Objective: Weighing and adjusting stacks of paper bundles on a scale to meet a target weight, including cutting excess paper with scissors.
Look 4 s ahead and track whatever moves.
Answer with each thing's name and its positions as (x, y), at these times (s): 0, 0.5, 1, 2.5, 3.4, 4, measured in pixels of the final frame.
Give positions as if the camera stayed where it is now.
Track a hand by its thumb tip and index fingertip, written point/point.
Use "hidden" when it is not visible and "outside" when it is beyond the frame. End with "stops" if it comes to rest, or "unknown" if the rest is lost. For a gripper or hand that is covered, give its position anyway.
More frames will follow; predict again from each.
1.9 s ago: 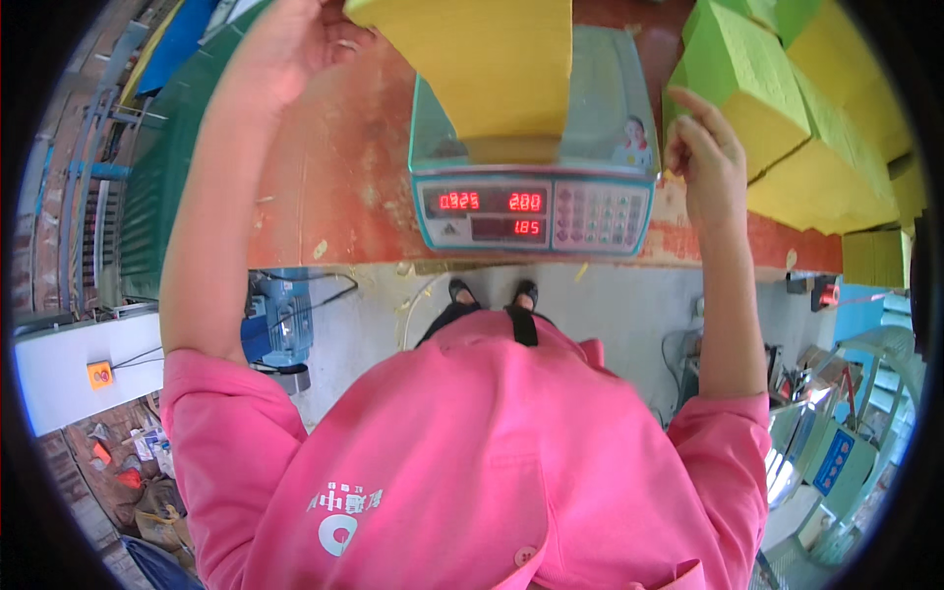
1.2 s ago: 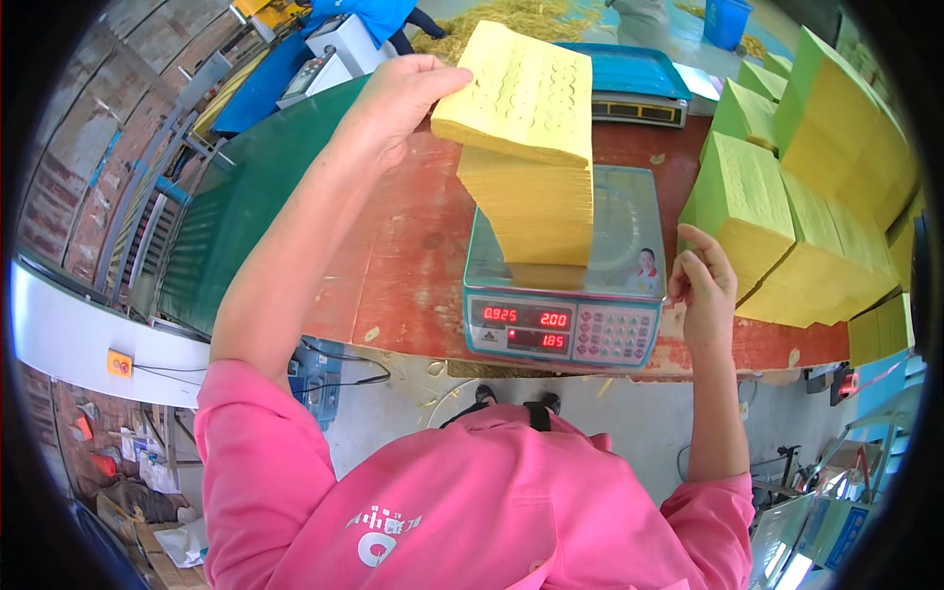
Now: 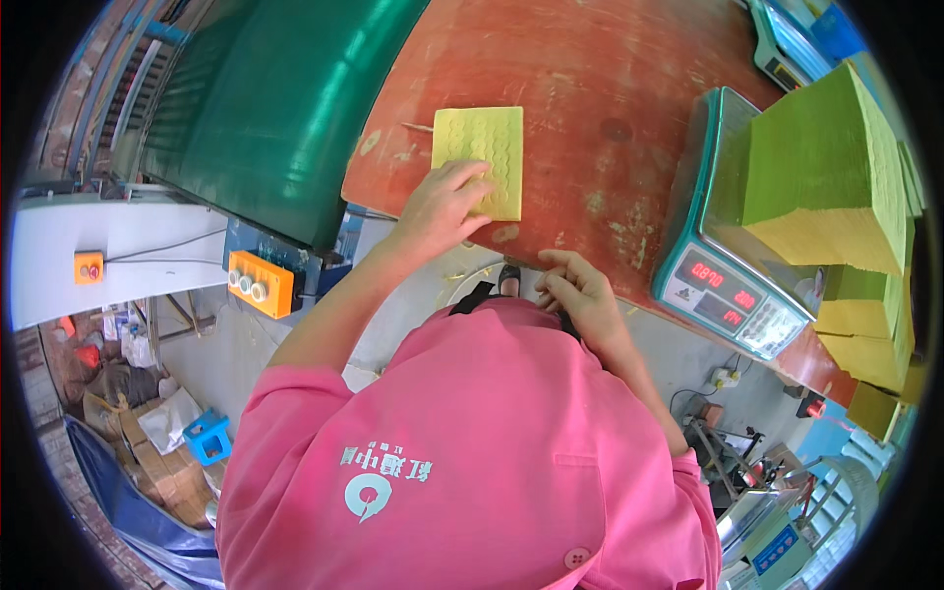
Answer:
few yellow embossed paper sheets: hidden (478, 149) (512, 207) (878, 163) (872, 160) (872, 156)
left hand: (485, 218)/(486, 190) (476, 205)/(478, 199) (473, 253)/(466, 233) (860, 124)/(843, 132) (847, 115)/(832, 129) (536, 98)/(519, 80)
right hand: (551, 281)/(541, 259) (553, 278)/(543, 261) (554, 247)/(550, 220) (894, 210)/(901, 172) (890, 205)/(895, 177) (881, 335)/(881, 312)

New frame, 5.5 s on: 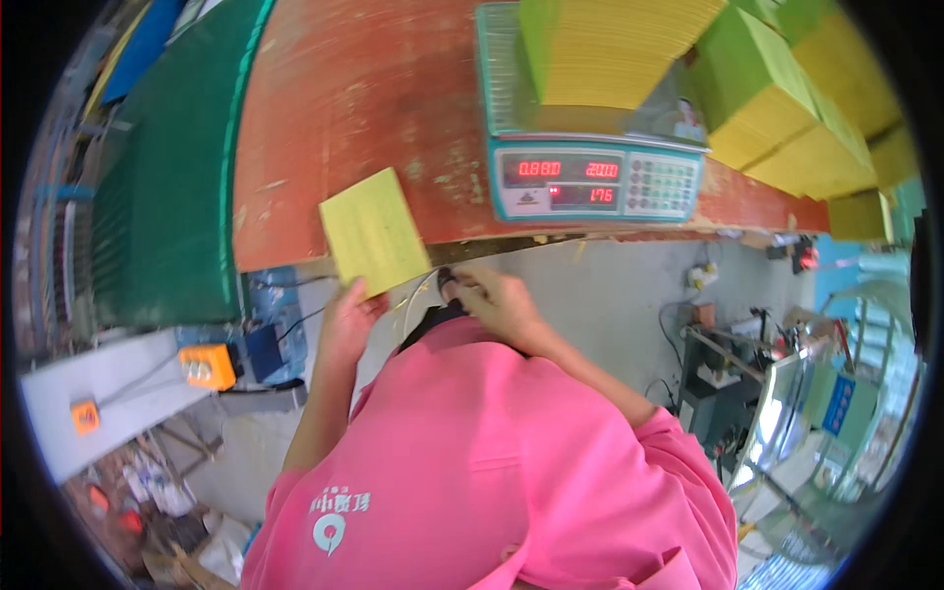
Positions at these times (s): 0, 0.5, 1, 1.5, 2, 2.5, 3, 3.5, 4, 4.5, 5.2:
thin bundle of yellow embossed paper: (373, 232) (383, 233) (366, 183) (361, 172) stops
few yellow embossed paper sheets: hidden hidden hidden (373, 200) (366, 221) outside outside outside outside stops
left hand: (356, 281)/(369, 274) (379, 273)/(384, 261) (384, 236)/(373, 212) (380, 247)/(373, 246) (346, 251)/(357, 235) outside outside outside outside (358, 56)/(361, 75) (323, 220)/(329, 225)
right hand: (462, 291)/(460, 272) (465, 269)/(455, 250) (483, 276)/(472, 266) (458, 255)/(447, 250) (415, 249)/(409, 226) outside outside outside outside (794, 73)/(777, 37) (714, 125)/(697, 95)

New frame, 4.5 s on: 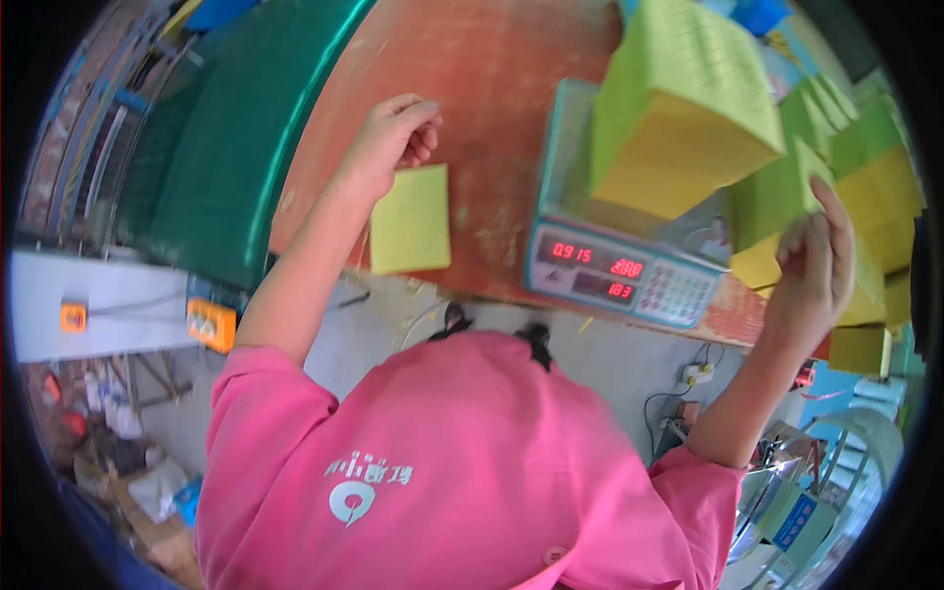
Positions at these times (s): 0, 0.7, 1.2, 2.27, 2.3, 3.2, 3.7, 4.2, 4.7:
few yellow embossed paper sheets: hidden hidden hidden (420, 233) (421, 237) (532, 136) (704, 12) (701, 52) (699, 59)
left hand: (435, 105)/(433, 124) (360, 238)/(364, 244) (410, 273)/(406, 246) (408, 278)/(407, 272) (412, 283)/(411, 276) (444, 141)/(489, 141) outside outside/(632, 10) outside/(630, 19)
right hand: (816, 219)/(811, 181) (727, 257)/(720, 226) (699, 256)/(691, 228) (498, 262)/(489, 253) (478, 260)/(470, 254) (589, 215)/(579, 176) (773, 58)/(754, 47) (754, 88)/(753, 65) (747, 96)/(750, 77)

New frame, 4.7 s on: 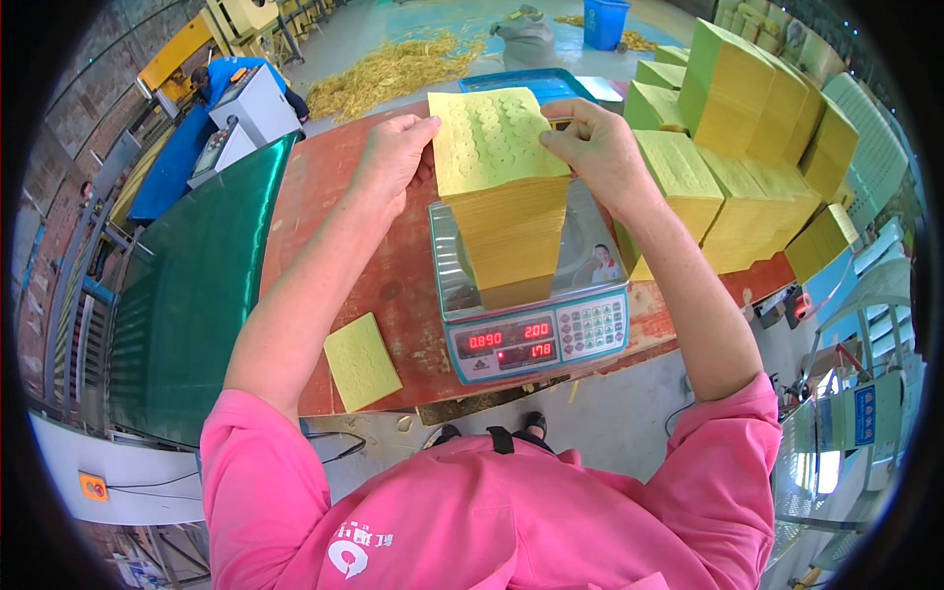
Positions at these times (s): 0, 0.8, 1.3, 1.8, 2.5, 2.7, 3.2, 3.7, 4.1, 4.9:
thin bundle of yellow embossed paper: (361, 361) (361, 361) (361, 361) (361, 361) (360, 361) (345, 405) (361, 380) (609, 95) (598, 129) (582, 175)
left hand: (437, 121)/(436, 141) (425, 129)/(426, 149) (325, 241)/(332, 252) (313, 371)/(316, 374) (337, 408)/(344, 415) (334, 428)/(344, 418) (346, 402)/(346, 369) (400, 331)/(418, 323) (332, 353)/(348, 352) (572, 410)/(573, 420)
right hand: (546, 141)/(549, 120) (563, 146)/(557, 128) (634, 217)/(621, 193) (628, 286)/(614, 264) (388, 369)/(378, 344) (372, 414)/(362, 398) (436, 402)/(428, 385) (633, 133)/(625, 128) (616, 139)/(615, 136) (651, 426)/(654, 412)

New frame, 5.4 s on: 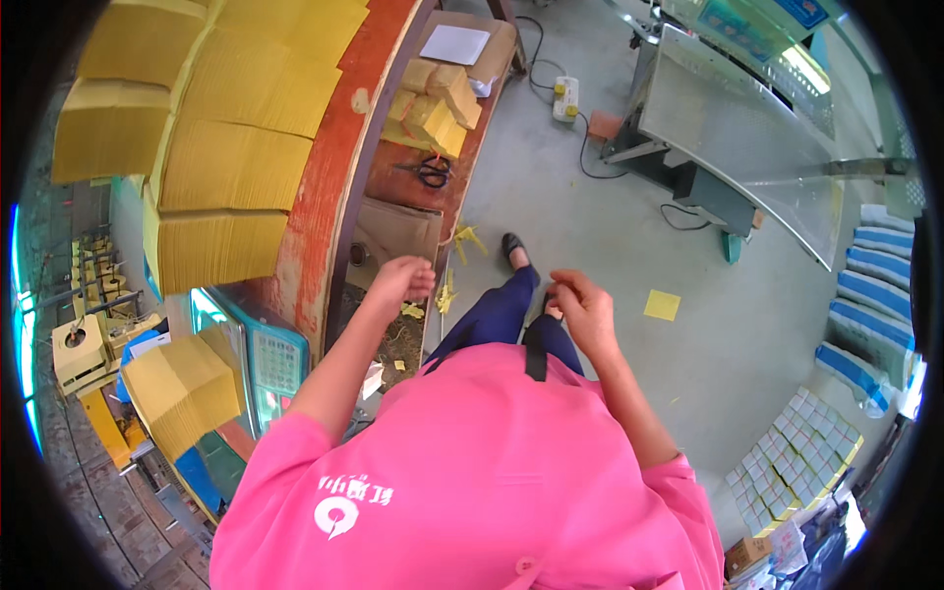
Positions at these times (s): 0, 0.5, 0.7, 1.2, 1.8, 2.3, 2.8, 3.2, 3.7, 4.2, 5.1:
blue-handled scissors: (428, 171) (415, 170) (434, 176) (496, 196) (495, 234) (426, 400) (376, 492) (338, 513) (323, 460) (313, 437) (292, 465)
thin bundle of yellow embossed paper: hidden hidden hidden hidden hidden hidden hidden hidden (146, 435) (146, 435) (148, 404)
left hand: (423, 262)/(428, 267) (432, 191)/(430, 193) (468, 188)/(452, 204) (482, 217)/(479, 215) (511, 268)/(506, 262) (469, 401)/(459, 395) (419, 511)/(407, 511) (390, 520)/(376, 516) (236, 514)/(221, 513) (144, 443)/(134, 427) (166, 411)/(144, 411)
right hand: (564, 287)/(555, 277) (560, 311)/(556, 306) (575, 317)/(574, 312) (560, 259)/(560, 243) (540, 218)/(529, 206) (470, 360)/(462, 356) (409, 460)/(408, 451) (372, 497)/(364, 483) (358, 461)/(351, 448) (352, 454)/(346, 436) (316, 474)/(315, 460)

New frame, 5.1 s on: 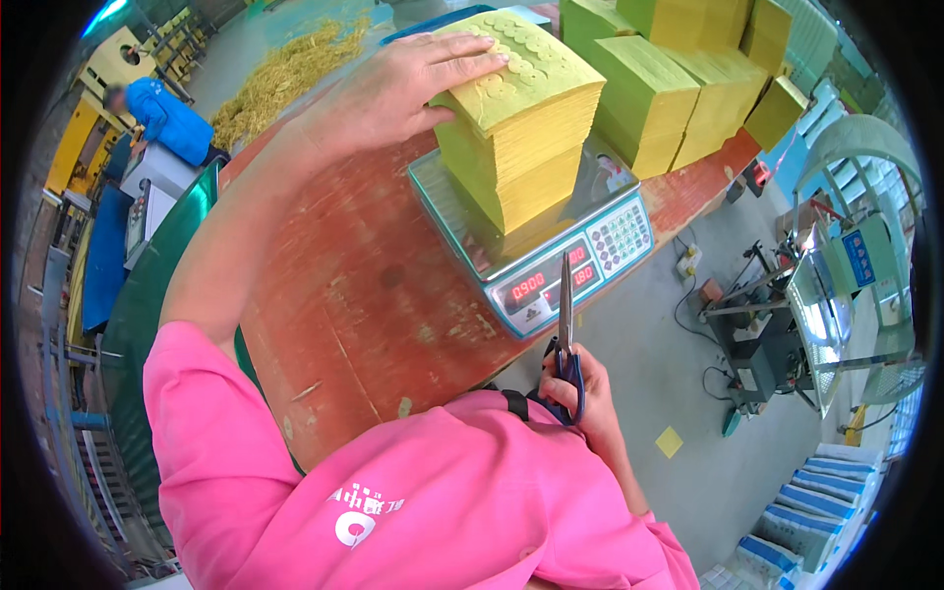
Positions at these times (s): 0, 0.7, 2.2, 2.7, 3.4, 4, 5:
blue-handled scissors: (565, 347) (557, 346) (643, 184) (487, 305) (518, 424) (511, 412) (524, 418)
thin bundle of yellow embossed paper: (516, 71) (516, 68) (494, 301) (383, 363) (330, 403) (360, 391) (377, 385)
left hand: (449, 109)/(506, 61) (450, 96)/(492, 71) (299, 297)/(354, 248) (388, 434)/(392, 393) (302, 438)/(310, 389) (326, 424)/(336, 378) (348, 412)/(353, 367)
right hand: (545, 384)/(549, 366) (535, 387)/(541, 365) (595, 248)/(598, 219) (453, 333)/(458, 318) (503, 449)/(509, 401) (516, 453)/(515, 392) (518, 453)/(541, 416)

